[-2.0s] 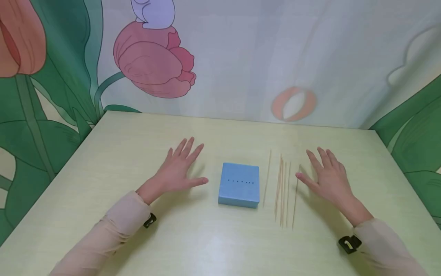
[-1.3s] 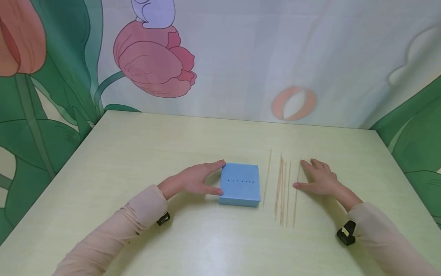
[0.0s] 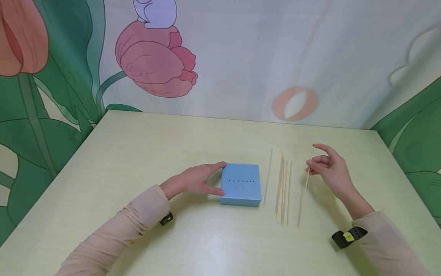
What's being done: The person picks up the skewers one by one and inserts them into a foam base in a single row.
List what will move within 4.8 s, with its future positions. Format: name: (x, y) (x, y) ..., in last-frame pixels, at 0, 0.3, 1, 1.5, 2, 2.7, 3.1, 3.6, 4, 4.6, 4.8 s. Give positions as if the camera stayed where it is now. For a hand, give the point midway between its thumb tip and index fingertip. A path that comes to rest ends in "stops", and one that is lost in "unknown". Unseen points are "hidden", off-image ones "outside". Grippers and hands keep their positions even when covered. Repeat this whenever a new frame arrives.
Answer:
thin wooden skewer: (305, 192) (303, 175) (281, 153) (258, 145) (242, 148) (234, 158) stops
right hand: (302, 151) (301, 146) (280, 136) (256, 135) (241, 137) (231, 149) (238, 151) (261, 156) (271, 162) (280, 165) (282, 167)

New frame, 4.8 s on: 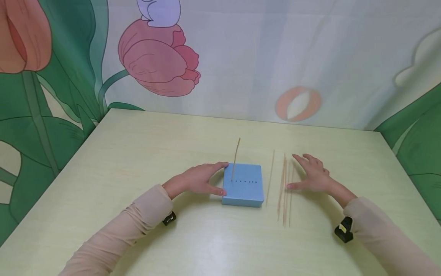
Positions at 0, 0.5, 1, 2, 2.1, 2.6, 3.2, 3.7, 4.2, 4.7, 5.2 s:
thin wooden skewer: (291, 195) (291, 195) (293, 194) (294, 192) (295, 189) (298, 168) (288, 163) (272, 155) (259, 151) (245, 155) (241, 159)
right hand: (284, 167) (285, 171) (288, 169) (292, 157) (294, 155) (291, 160) (281, 159) (265, 154) (252, 153) (242, 153) (237, 157)

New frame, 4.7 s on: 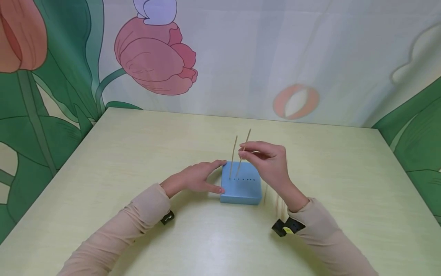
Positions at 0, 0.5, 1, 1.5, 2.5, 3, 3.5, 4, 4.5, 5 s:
thin wooden skewer: (285, 192) (285, 192) (285, 192) (285, 192) (285, 192) (285, 192) (285, 192) (285, 192) (288, 192) (288, 171)
right hand: (239, 151) (235, 155) (234, 157) (233, 157) (261, 161) (276, 165) (280, 167) (280, 168) (284, 157) (287, 147)

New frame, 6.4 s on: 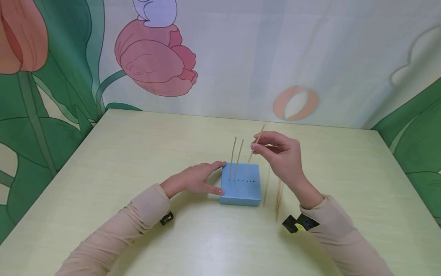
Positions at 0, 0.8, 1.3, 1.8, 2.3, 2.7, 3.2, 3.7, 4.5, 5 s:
thin wooden skewer: (255, 147) (245, 155) (242, 159) stops
thin wooden skewer: (280, 192) (280, 192) (280, 192) (280, 192) (280, 192) (280, 192) (280, 192) (282, 191) (287, 185) (292, 164)
right hand: (251, 143) (243, 147) (238, 154) (240, 154) (262, 162) (274, 168) (279, 168) (278, 168) (286, 155) (290, 143)

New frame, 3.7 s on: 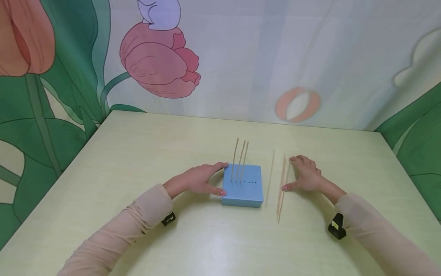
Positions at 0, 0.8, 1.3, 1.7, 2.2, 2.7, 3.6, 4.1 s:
thin wooden skewer: (284, 192) (289, 186) (294, 165) (286, 164) (266, 155) (255, 156) (249, 161) (250, 160)
right hand: (281, 170) (288, 156) (292, 145) (284, 150) (264, 148) (252, 150) (246, 156) (259, 160)

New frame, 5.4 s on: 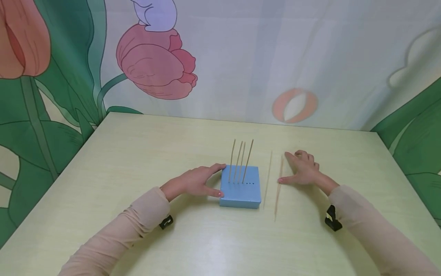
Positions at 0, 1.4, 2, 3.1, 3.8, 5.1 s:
thin wooden skewer: (279, 189) (282, 188) (293, 155) (258, 154) (253, 162) (253, 161)
right hand: (277, 163) (282, 152) (293, 137) (257, 142) (253, 150) (274, 162)

